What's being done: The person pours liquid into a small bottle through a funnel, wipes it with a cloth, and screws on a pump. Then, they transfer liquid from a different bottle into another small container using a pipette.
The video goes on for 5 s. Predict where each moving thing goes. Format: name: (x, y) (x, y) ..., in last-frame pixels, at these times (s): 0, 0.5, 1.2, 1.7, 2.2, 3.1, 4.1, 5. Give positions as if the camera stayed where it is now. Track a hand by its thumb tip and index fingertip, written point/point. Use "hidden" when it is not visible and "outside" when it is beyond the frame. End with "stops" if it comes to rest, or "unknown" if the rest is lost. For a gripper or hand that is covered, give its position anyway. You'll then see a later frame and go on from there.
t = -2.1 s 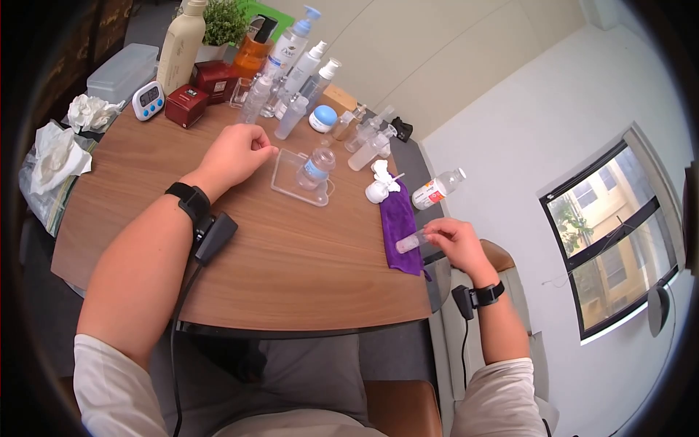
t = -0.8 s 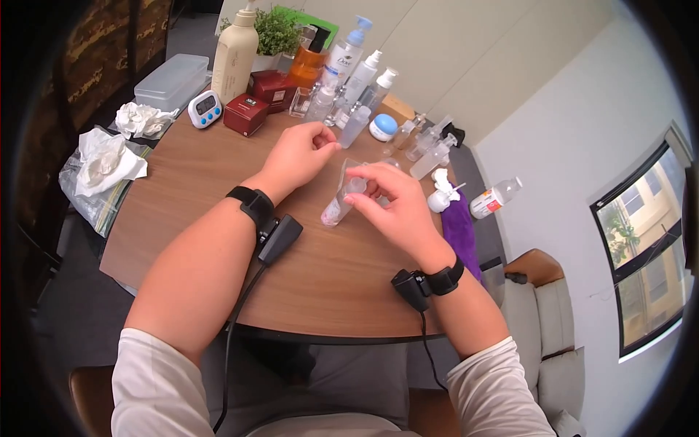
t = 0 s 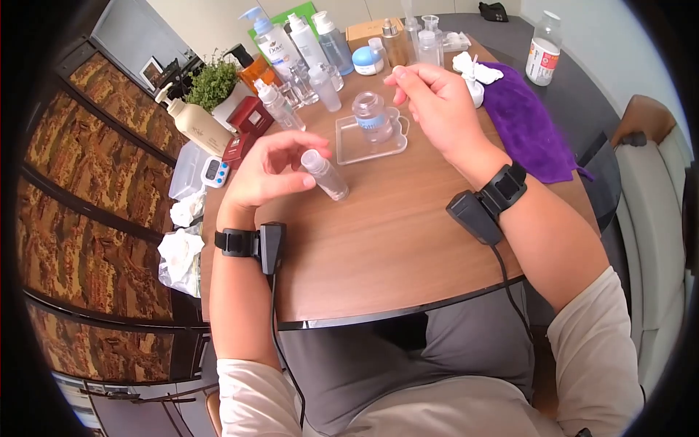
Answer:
small clear capped bottle with pink print: (325, 176) (315, 176) (260, 136) stops
small clear plain bottle: (380, 60) (380, 60) (380, 60) (380, 60) (371, 81) (349, 141) (350, 158) (355, 151)
small translucent bottle cap: (376, 45) (376, 45) (376, 45) (376, 45) (367, 62) (342, 120) (361, 145) (377, 134)
left hand: (312, 184)/(322, 146) (315, 193)/(320, 171) (275, 142)/(252, 147) (288, 129)/(282, 143) (300, 139)/(292, 149) (363, 161)/(352, 130) (361, 169)/(365, 155) (363, 166)/(363, 150)
right hand: (397, 74)/(385, 88) (398, 74)/(389, 91) (419, 56)/(407, 69) (403, 51)/(389, 56) (343, 31)/(371, 43) (344, 164)/(318, 135) (356, 133)/(355, 128) (377, 144)/(364, 134)

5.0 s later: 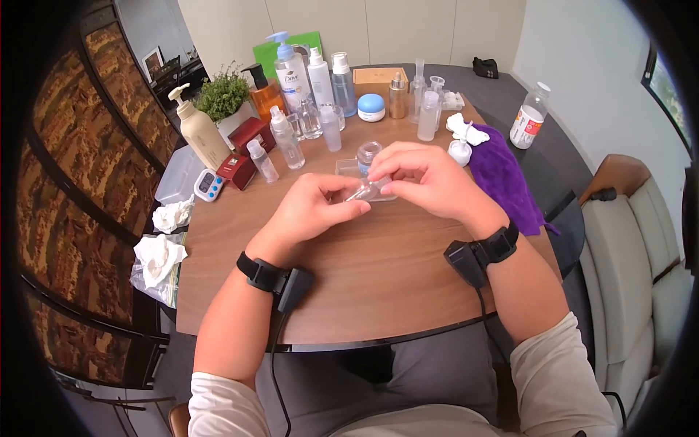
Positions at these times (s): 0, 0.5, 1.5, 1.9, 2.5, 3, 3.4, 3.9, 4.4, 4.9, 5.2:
small clear plain bottle: (358, 193) (334, 177) (343, 179) stops
small translucent bottle cap: (381, 181) (408, 140) (424, 164) (421, 167) (421, 167) (421, 167) (421, 167) (421, 167) hidden hidden hidden
small clear funnel: (437, 84) (437, 84) (437, 84) (437, 84) (434, 83) (390, 97) (340, 136) (339, 148) stops
left hand: (365, 208)/(365, 193) (348, 185)/(349, 169) (348, 189)/(336, 156) (306, 156)/(310, 146) (295, 154)/(302, 142) (310, 159)/(310, 143) (318, 162)/(315, 154) (357, 186)/(331, 142) (348, 176)/(329, 145) (346, 173)/(327, 136) (337, 162)/(320, 141)
right hand: (383, 191)/(372, 180) (404, 154)/(398, 143) (428, 161)/(424, 150) (462, 83)/(465, 71) (438, 87)/(443, 81) (394, 93)/(393, 88) (346, 145)/(346, 140) (392, 133)/(396, 113) (368, 175)/(381, 129) (367, 179)/(377, 147) (367, 179)/(376, 148)

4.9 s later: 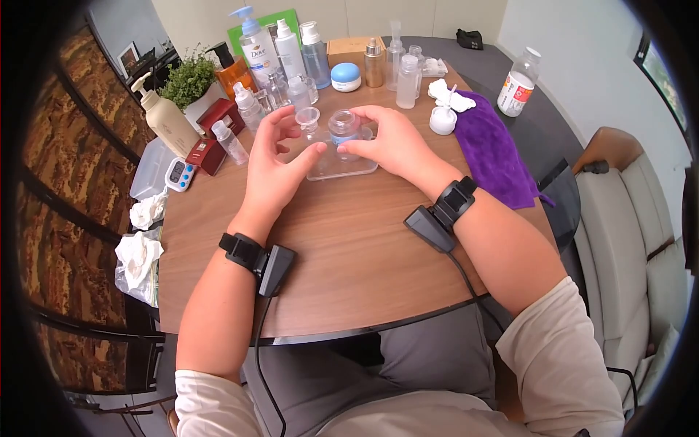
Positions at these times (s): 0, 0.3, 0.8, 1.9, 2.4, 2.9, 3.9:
clear wide-mouth bottle with blue label: (346, 134) (346, 135) (349, 133) (347, 134) (346, 111) (345, 104) (345, 101)
left hand: (317, 146)/(294, 108) (304, 134)/(284, 113) (304, 130)/(295, 121) (296, 127)/(292, 118) stops
right hand: (341, 152)/(351, 116) (341, 151)/(350, 117) (344, 147)/(351, 108) (338, 153)/(347, 113) (336, 132)/(348, 91) (339, 126)/(348, 84) (344, 121)/(339, 83)

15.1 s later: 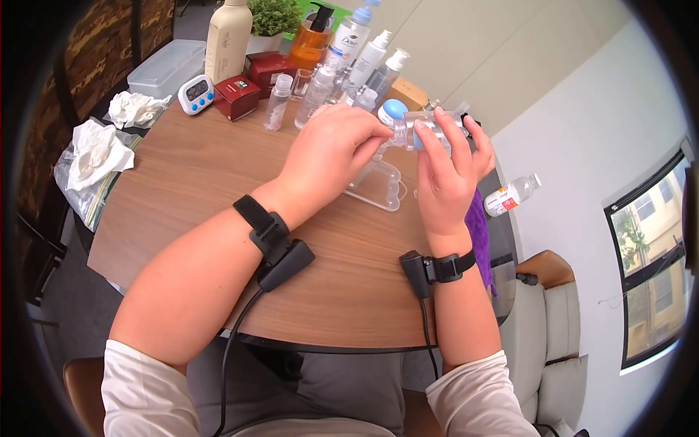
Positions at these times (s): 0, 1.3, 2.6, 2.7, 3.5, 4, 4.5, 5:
clear wide-mouth bottle with blue label: (426, 131) (418, 123) (423, 111) (426, 112) (428, 119) (423, 110) stops
right hand: (426, 148)/(416, 127) (427, 136)/(410, 112) (415, 119)/(431, 74) (416, 119)/(434, 75) (419, 133)/(423, 88) (410, 111)/(436, 72) stops

